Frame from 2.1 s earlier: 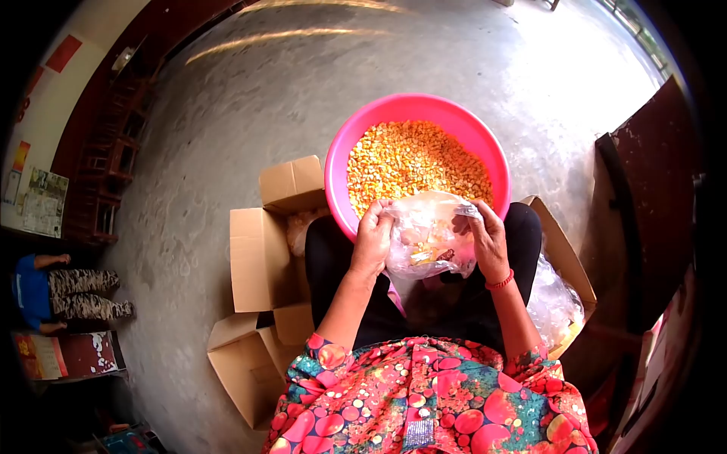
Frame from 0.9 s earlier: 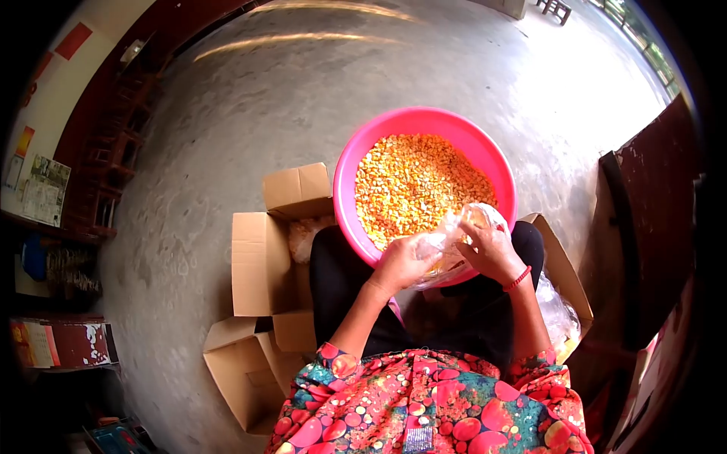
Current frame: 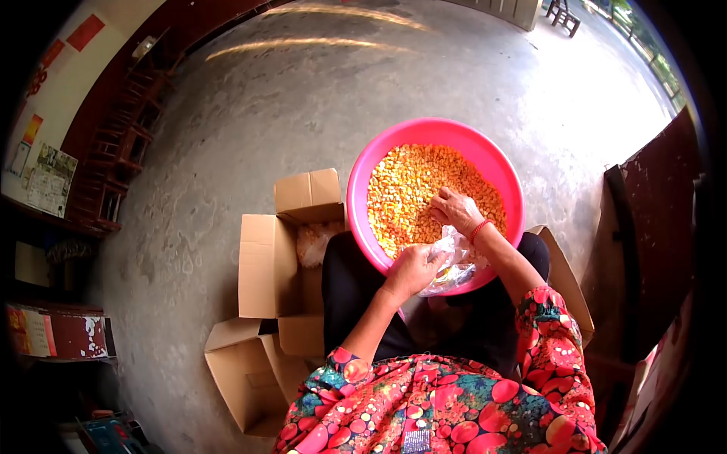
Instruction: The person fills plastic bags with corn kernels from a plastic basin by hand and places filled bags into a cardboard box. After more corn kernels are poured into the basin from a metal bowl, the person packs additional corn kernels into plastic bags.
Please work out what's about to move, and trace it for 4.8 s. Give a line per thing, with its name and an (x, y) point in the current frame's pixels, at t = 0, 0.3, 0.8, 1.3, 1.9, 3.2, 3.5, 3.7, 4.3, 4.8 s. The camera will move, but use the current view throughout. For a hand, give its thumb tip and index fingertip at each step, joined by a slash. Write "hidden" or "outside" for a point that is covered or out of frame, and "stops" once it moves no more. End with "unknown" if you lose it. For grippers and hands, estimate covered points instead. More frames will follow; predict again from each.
clear plastic bag: (452, 261) (447, 243) (430, 238) (442, 237) (442, 238) (422, 256) (427, 268) (440, 270) (371, 247) (298, 252)
left hand: (446, 254)/(440, 253) (427, 229)/(433, 231) (399, 217)/(408, 209) (408, 235)/(418, 228) (396, 233)/(395, 215) (365, 235)/(379, 230) (411, 237)/(421, 229) (453, 262)/(438, 222) (372, 243)/(370, 229) (289, 242)/(286, 228)
right hand: (434, 211)/(438, 205) (465, 176)/(458, 180) (469, 203)/(463, 220) (450, 206)/(446, 213) (419, 241)/(414, 236) (470, 242)/(468, 221) (437, 274)/(442, 238) (448, 264)/(449, 246) (500, 246)/(502, 222) (508, 213)/(517, 184)

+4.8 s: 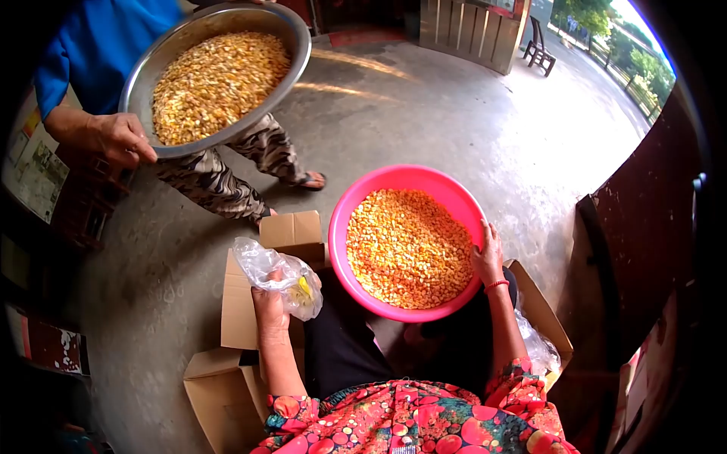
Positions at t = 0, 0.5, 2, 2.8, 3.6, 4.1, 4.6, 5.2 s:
clear plastic bag: (284, 279) (314, 281) hidden hidden (337, 301) (315, 296) (340, 290) (368, 211)
left hand: (277, 270)/(274, 258) (306, 265)/(308, 257) unknown

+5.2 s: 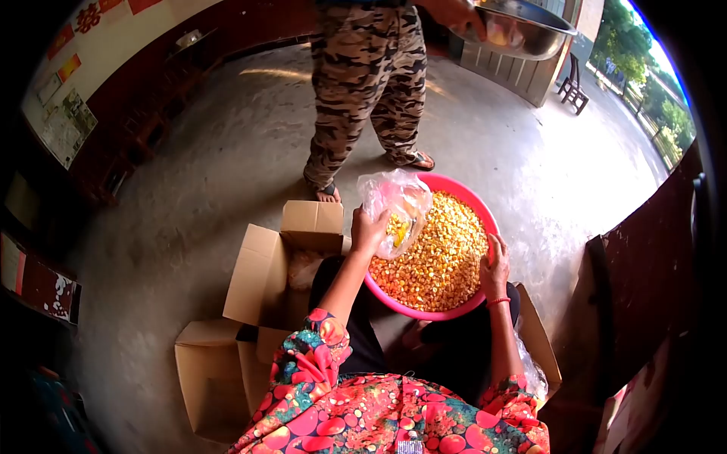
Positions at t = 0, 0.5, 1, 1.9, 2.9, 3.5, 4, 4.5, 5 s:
left hand: (389, 210)/(381, 205) (362, 210)/(347, 199) (377, 222)/(378, 203) (376, 228)/(365, 198) (381, 232)/(373, 200) (372, 227)/(363, 198) (369, 228)/(381, 216) (376, 227)/(366, 205) (374, 229)/(366, 202)
right hand: (486, 257)/(490, 234) (399, 222)/(397, 188) (396, 228)/(390, 222) (435, 195)/(429, 191) (468, 204)/(462, 213) (398, 197)/(390, 203) (416, 205)/(408, 203) (422, 215)/(415, 197) (439, 221)/(439, 217)

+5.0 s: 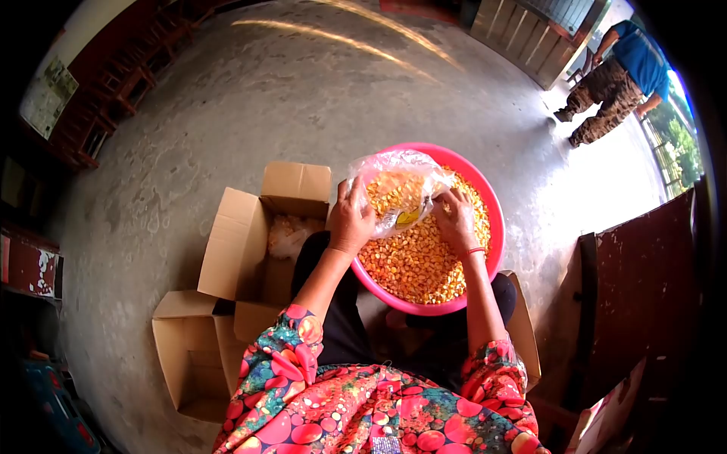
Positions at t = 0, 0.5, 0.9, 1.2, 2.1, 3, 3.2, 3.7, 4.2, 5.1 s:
right hand: (440, 202)/(441, 197) (451, 198)/(451, 202) (482, 173)/(473, 180) (415, 156)/(409, 167) (461, 182)/(459, 188) (482, 184)/(476, 201) (470, 165)/(461, 183) (408, 153)/(400, 168) (464, 164)/(457, 174) (474, 180)/(466, 197)

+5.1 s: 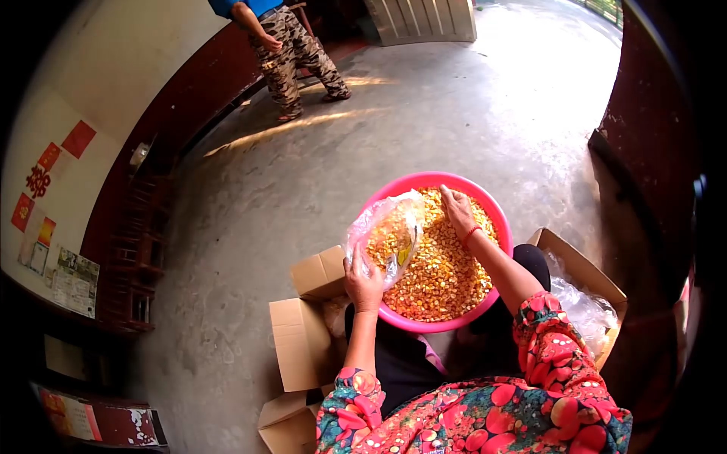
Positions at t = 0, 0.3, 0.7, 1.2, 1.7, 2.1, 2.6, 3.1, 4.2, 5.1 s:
right hand: (441, 184)/(445, 203) (413, 176)/(420, 200) (365, 206)/(370, 225) (424, 198)/(426, 202) (422, 221)/(430, 225) (448, 185)/(449, 203) (380, 200)/(383, 219) (372, 203)/(372, 219) (432, 199)/(434, 210) (366, 223)/(366, 238)

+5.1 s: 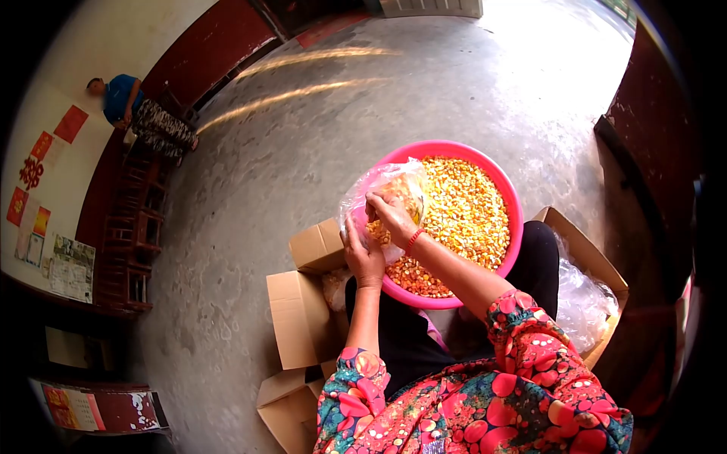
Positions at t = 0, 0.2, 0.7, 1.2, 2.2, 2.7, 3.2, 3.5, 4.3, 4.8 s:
right hand: (369, 194)/(369, 209) (374, 187)/(384, 206) (432, 177)/(433, 174) (438, 176)/(440, 185) (373, 195)/(380, 212) (449, 168)/(451, 169) (435, 195)/(446, 197) (448, 166)/(452, 182) (405, 164)/(407, 182) (430, 197)/(429, 191)

